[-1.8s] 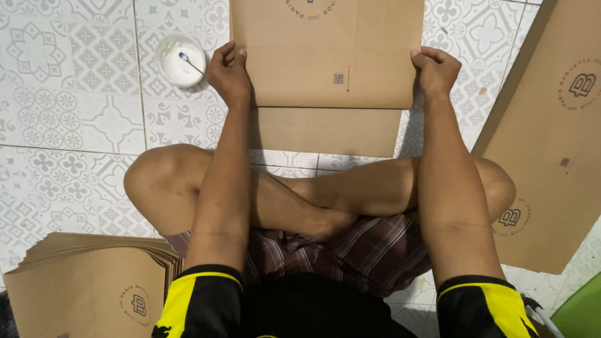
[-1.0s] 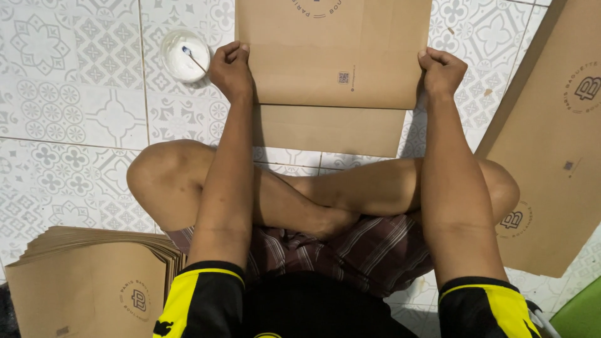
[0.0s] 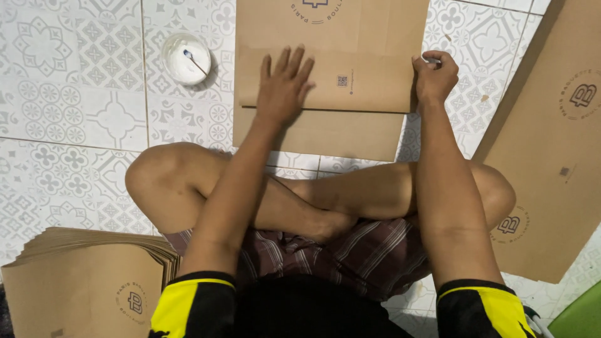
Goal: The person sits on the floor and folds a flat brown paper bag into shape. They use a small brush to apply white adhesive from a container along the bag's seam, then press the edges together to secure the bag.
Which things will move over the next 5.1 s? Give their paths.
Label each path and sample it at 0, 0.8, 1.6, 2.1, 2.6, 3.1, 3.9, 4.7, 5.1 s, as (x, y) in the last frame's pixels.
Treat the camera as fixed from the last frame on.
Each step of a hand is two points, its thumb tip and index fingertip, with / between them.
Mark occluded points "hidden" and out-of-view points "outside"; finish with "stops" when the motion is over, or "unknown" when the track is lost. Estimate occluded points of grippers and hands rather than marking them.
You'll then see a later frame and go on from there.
brown paper bag with printed logo: (330, 46) (331, 48) (330, 46) (331, 30) (330, 35) (331, 35) (338, 36) (342, 27) (337, 28)
left hand: (303, 82)/(307, 56) (317, 84)/(313, 56) (310, 85)/(304, 54) (312, 72)/(309, 39) (283, 66)/(267, 32) (273, 56)/(240, 29) (249, 40)/(238, 31) (248, 29)/(237, 6) (247, 36)/(240, 11)
right hand: (416, 59)/(425, 57) (353, 75)/(361, 56) (330, 87)/(342, 54) (328, 68)/(342, 35) (356, 74)/(373, 40) (389, 67)/(416, 41) (427, 39)/(440, 34) (439, 32)/(455, 16) (432, 35)/(442, 20)

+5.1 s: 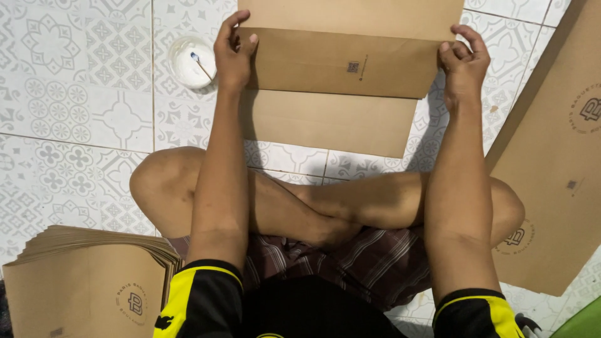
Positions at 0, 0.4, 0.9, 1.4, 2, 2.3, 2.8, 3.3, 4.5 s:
brown paper bag with printed logo: (347, 35) (341, 34) (341, 33) (343, 31) (339, 34) (339, 33) (341, 32) (346, 35) (336, 28)
left hand: (255, 40)/(249, 14) (313, 72)/(309, 41) (285, 50)/(262, 24) (277, 50)/(266, 23) (273, 50)/(263, 23) (271, 48)/(263, 22) (268, 46)/(258, 22) (268, 46)/(255, 15) (330, 86)/(329, 51)
right hand: (441, 44)/(453, 29) (388, 61)/(403, 38) (384, 62)/(399, 42) (280, 53)/(284, 29) (349, 55)/(347, 32) (381, 52)/(383, 29) (412, 51)/(420, 29) (425, 51)/(440, 48) (288, 35)/(303, 7)

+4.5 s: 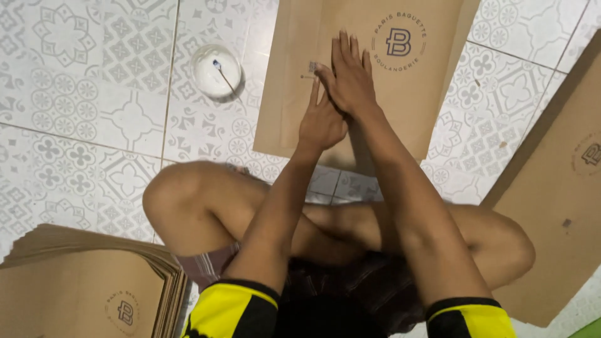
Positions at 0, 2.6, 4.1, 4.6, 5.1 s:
brown paper bag with printed logo: (364, 61) (366, 13) (362, 60) (364, 85) (361, 114)
left hand: (350, 114)/(354, 81) (357, 63)/(350, 37) (375, 168)/(383, 139) (303, 131)/(290, 106) (270, 145)/(259, 112)
right hand: (318, 64)/(335, 37) outside unknown

